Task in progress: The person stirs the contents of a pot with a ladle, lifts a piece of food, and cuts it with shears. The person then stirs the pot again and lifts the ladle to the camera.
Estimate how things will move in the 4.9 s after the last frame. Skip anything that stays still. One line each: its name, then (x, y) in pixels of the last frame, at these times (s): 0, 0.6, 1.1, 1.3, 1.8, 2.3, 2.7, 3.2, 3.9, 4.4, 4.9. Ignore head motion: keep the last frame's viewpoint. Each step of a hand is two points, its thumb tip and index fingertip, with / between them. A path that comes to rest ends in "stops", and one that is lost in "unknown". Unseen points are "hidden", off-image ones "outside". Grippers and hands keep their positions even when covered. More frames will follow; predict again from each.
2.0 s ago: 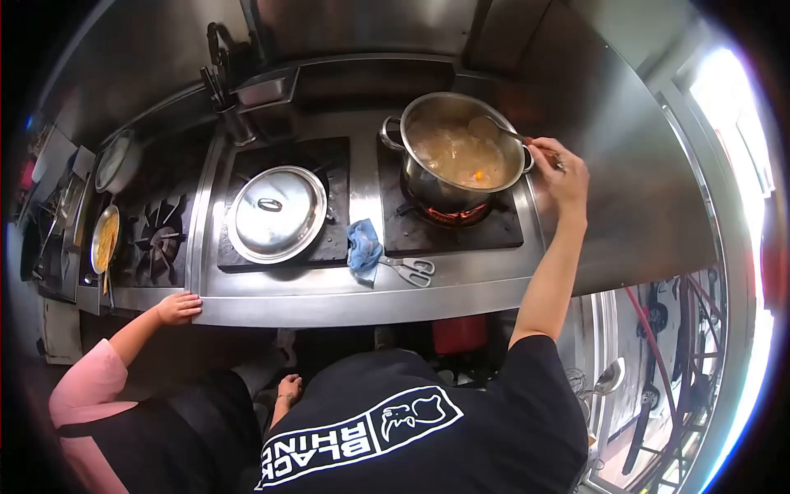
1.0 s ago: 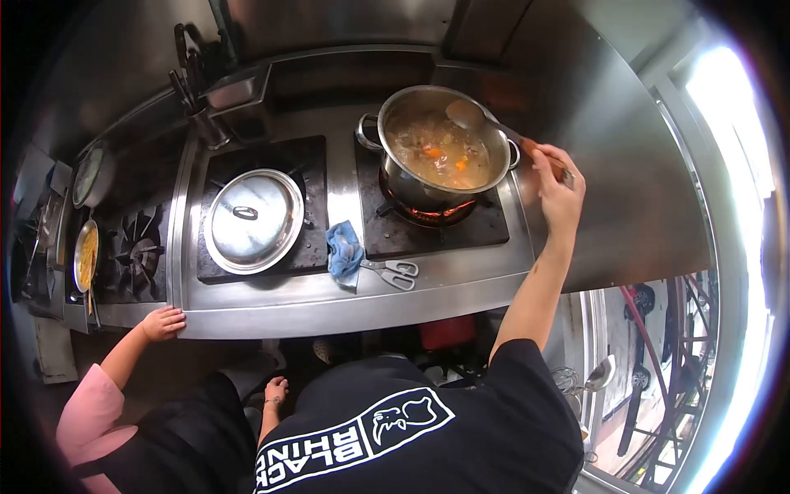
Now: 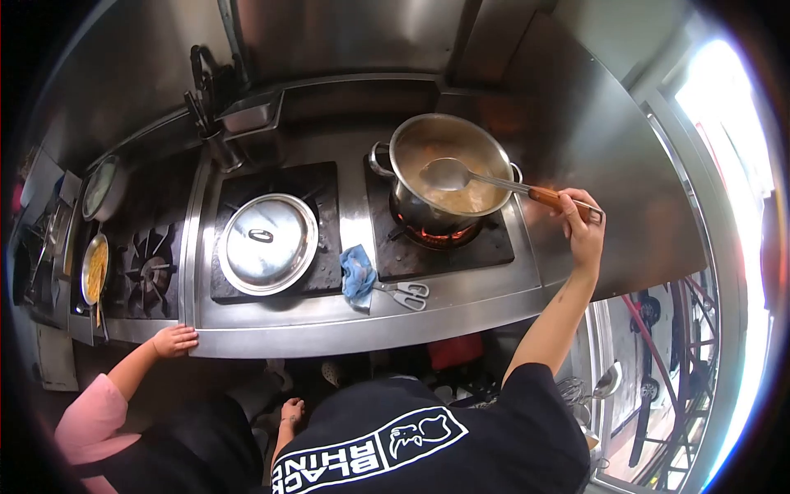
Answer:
metal ladle with wooden handle: (509, 185) (504, 194) (524, 185) (518, 182) (507, 192) (506, 189) (506, 199) (527, 216) (501, 231) (471, 242) (474, 243)
left hand: (300, 400)/(298, 397) (206, 363)/(215, 352) (189, 358)/(200, 350) (187, 352)/(198, 345) unknown
right hand: (562, 195)/(559, 195) (547, 188)/(541, 194) (567, 190)/(564, 193) (556, 190)/(554, 193) (556, 196)/(549, 200) (510, 198)/(517, 193) (546, 194)/(541, 202) (541, 260)/(548, 257) (519, 273)/(522, 266) (490, 279)/(500, 269) (495, 285)/(504, 273)

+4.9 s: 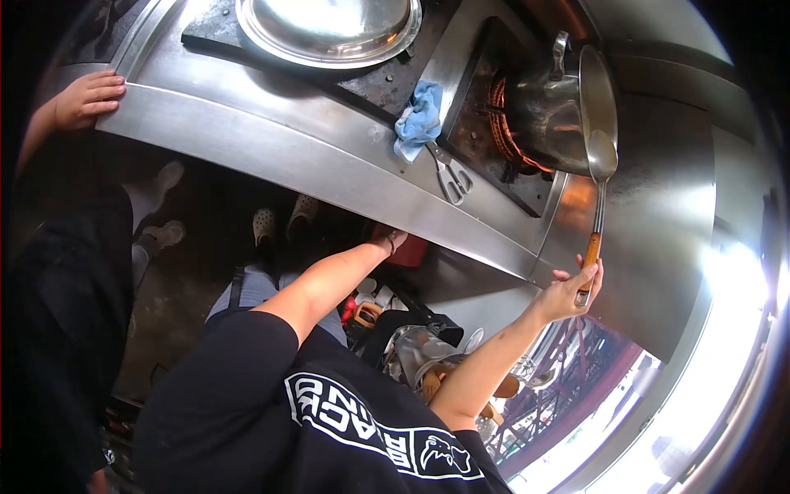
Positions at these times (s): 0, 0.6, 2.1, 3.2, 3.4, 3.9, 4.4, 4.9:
metal ladle with wooden handle: (600, 212) (599, 213) (597, 204) (597, 203) (598, 202) (627, 216) (627, 190) (638, 189)
left hand: (415, 219)/(410, 212) (412, 223)/(409, 215) (406, 222)/(416, 221) (413, 225)/(416, 223) (418, 229)/(417, 224) (328, 233)/(325, 221) (183, 234)/(182, 229) (229, 217)/(231, 209)
right hand: (597, 266)/(598, 258) (596, 264)/(598, 257) (597, 265)/(597, 257) (597, 267)/(597, 259) (596, 264)/(597, 259) (629, 265)/(627, 261) (638, 203)/(635, 203) (644, 224)/(643, 220)

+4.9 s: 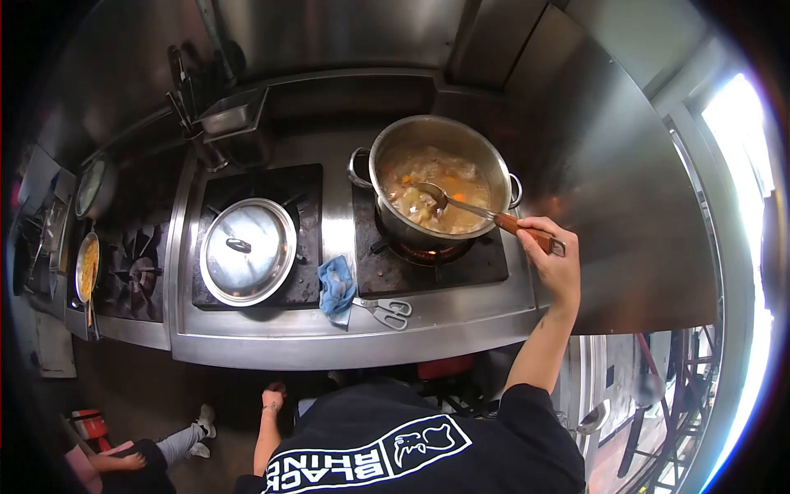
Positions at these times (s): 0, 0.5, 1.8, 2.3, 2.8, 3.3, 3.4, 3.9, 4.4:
metal ladle with wooden handle: (481, 212) (475, 234) (500, 196) (510, 192) (513, 206) (483, 225) (480, 227) (478, 239) (453, 257)
piece of cooked meat: hidden hidden hidden hidden hidden (401, 201) (399, 197) (410, 180) (439, 180)
left hand: (282, 391)/(283, 386) (279, 401)/(279, 397) (278, 400)/(277, 396) (277, 397)/(277, 391) (282, 407)/(281, 404) (282, 405)/(282, 402) (283, 407)/(285, 404) (389, 353)/(396, 343) (472, 300)/(480, 307)
right hand: (522, 232)/(523, 227) (508, 263)/(511, 246) (538, 192)/(535, 195) (561, 206)/(559, 209) (549, 219)/(553, 217) (541, 223)/(535, 226) (539, 231)/(533, 233) (534, 266)/(526, 265) (470, 317)/(482, 315)

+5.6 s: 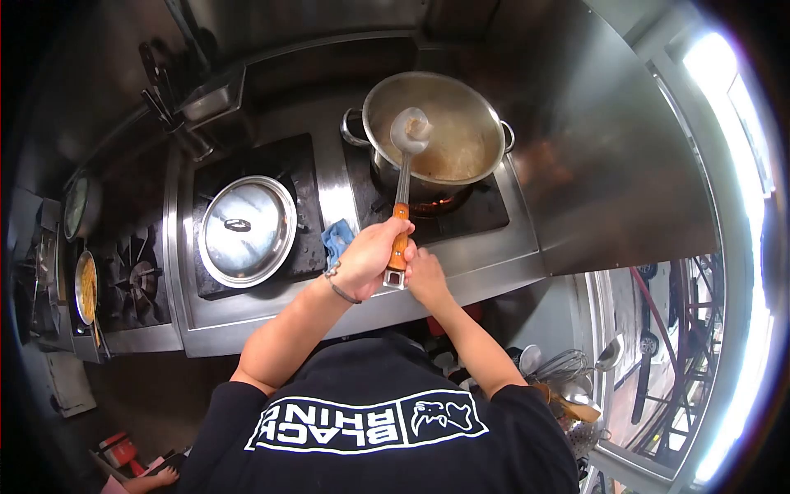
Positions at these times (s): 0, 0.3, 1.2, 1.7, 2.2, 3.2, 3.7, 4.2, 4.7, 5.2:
grey-handled kitchen shears: hidden hidden (451, 131) (460, 133) (468, 136) (441, 137) (467, 132) (451, 140) (471, 137) (476, 139)
piece of cooked meat: (418, 128) (414, 130) (408, 131) (408, 141) (406, 140) (409, 143) (412, 142) (401, 142) (406, 136) (410, 137)
left hand: (405, 221)/(413, 233) (404, 226)/(412, 238) (416, 234)/(423, 243) (417, 236)/(422, 246) (419, 235)/(427, 244) (423, 238)/(422, 248) (425, 237)/(424, 248) stops
right hand: (408, 269)/(408, 262) (425, 266)/(427, 265) (485, 143)/(495, 121) (495, 134)/(499, 128) (507, 149)/(522, 131) (481, 132)/(488, 143) (508, 141)/(520, 132) (484, 148)/(499, 144) (497, 148)/(511, 145) (487, 162)/(523, 151)

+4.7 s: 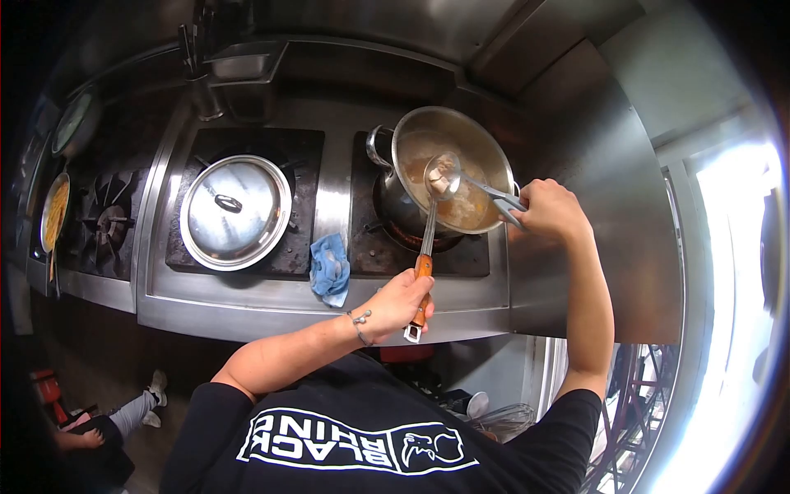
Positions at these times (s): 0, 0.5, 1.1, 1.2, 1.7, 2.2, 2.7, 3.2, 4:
metal ladle with wooden handle: (430, 233) (430, 233) (431, 236) (432, 236) (421, 204) (407, 196) (432, 221) (461, 225) (521, 196)
grey-handled kitchen shears: (496, 196) (501, 199) (491, 181) (491, 183) (532, 213) (435, 300) (425, 302) (421, 300) (412, 295)
left hand: (434, 278)/(429, 288) (435, 277)/(430, 287) (438, 282)/(434, 291) (438, 284)/(433, 293) (405, 260)/(390, 262) (401, 245)/(394, 259) (428, 265)/(431, 270) (467, 265)/(476, 276) (256, 360)/(263, 366)
right hand: (516, 213)/(528, 213) (504, 224)/(537, 223) (508, 205)/(522, 198) (511, 205)/(525, 200) (556, 244)/(569, 246) (457, 317)/(467, 310) (441, 308)/(443, 296) (433, 310)/(463, 283) (542, 242)/(547, 230)

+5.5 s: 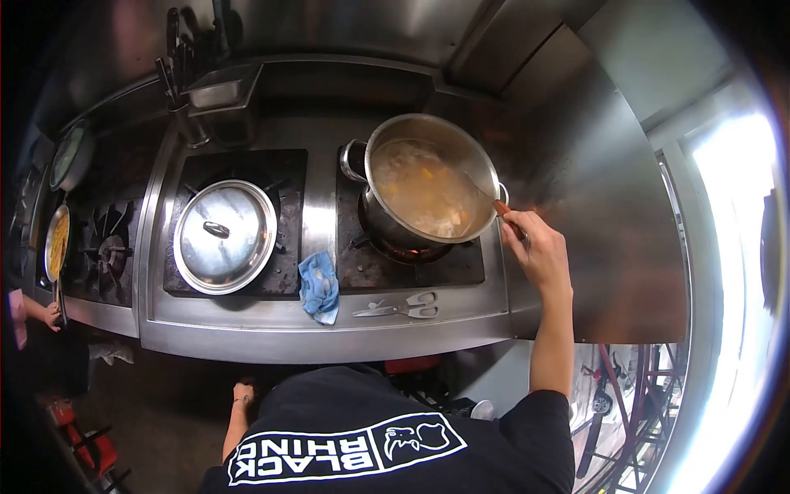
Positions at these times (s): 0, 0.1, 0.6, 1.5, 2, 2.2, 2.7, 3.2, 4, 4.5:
metal ladle with wooden handle: (489, 199) (489, 206) (498, 215) (494, 210) (494, 212) (504, 220) (515, 243) (514, 267) (483, 289) (488, 332)
right hand: (511, 224)/(514, 217) (516, 218)/(518, 214) (554, 210)/(545, 213) (562, 217)/(556, 219) (559, 222)/(553, 223) (577, 229)/(568, 231) (600, 261)/(588, 263) (598, 291)/(587, 292) (648, 276)/(633, 278) (700, 244)/(686, 235)

